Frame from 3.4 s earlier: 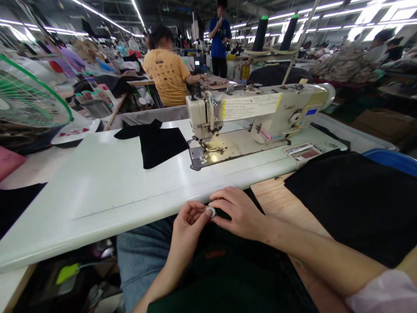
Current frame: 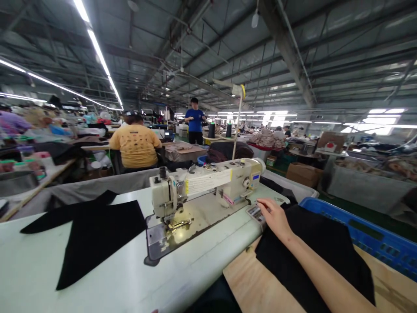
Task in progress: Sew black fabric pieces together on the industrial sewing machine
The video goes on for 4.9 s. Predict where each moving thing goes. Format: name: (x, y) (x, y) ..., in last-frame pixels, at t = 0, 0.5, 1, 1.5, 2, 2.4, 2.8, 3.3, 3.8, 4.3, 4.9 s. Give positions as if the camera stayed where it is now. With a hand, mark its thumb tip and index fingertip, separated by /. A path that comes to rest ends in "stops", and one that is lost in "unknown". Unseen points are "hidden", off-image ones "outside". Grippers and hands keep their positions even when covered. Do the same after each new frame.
pink thread snips: (227, 199) (227, 199) (227, 199) (227, 199) (228, 196) (241, 200) (251, 175) (233, 171) (241, 223) (246, 234) (246, 234)
silver bobbin: hidden hidden hidden hidden hidden hidden hidden hidden (223, 228) (207, 263) (203, 266)
dark metal bobbin case: hidden hidden hidden hidden hidden hidden hidden hidden (213, 229) (206, 252) (196, 286)
right hand: (260, 204)/(256, 203) (270, 199)/(272, 196) (269, 202)/(271, 199) (249, 195)/(247, 197) (233, 200)/(230, 200) (242, 201)/(238, 199) (251, 177)/(248, 175) (234, 175)/(231, 172) (238, 224)/(235, 219) (207, 270)/(203, 265) (208, 260)/(201, 266)

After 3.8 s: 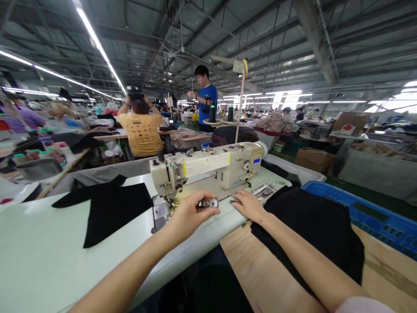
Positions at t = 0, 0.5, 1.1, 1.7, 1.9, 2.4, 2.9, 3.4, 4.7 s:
pink thread snips: (237, 202) (241, 211) stops
silver bobbin: (214, 203) (197, 231) (194, 234) (198, 228) (197, 228) (197, 228) (190, 237) (189, 239) (186, 244)
dark metal bobbin case: (204, 204) (197, 223) (187, 249) (187, 244) (186, 242) (188, 237) (187, 239) (188, 241) (186, 247)
left hand: (219, 210)/(217, 201) (195, 223)/(201, 240) (193, 229)/(198, 251) (187, 240)/(194, 230) (186, 235)/(191, 231) (189, 239)/(190, 230) (188, 242)/(189, 230) (191, 242)/(192, 234) (189, 246)/(190, 230)
right hand: (233, 202)/(231, 198) (196, 236)/(193, 233) (198, 229)/(193, 234) (200, 227)/(198, 229) (199, 228)/(197, 232) (199, 230)/(199, 230) (199, 246)/(186, 241) (197, 241)/(192, 242) (201, 233)/(198, 231)

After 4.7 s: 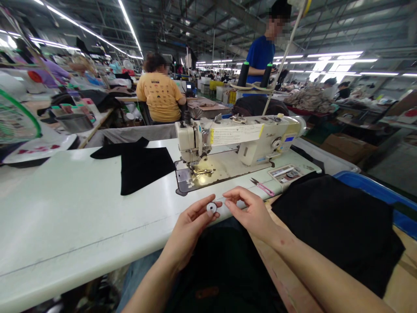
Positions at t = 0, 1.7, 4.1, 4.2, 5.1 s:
silver bobbin: (212, 208) (198, 251) hidden hidden hidden
dark metal bobbin case: (211, 210) (197, 254) hidden hidden hidden
left hand: (216, 211)/(214, 196) (192, 258)/(203, 242) unknown
right hand: (228, 201)/(224, 198) (200, 263)/(198, 238) (280, 194)/(279, 198) (297, 181)/(296, 184) (276, 185)/(274, 177)

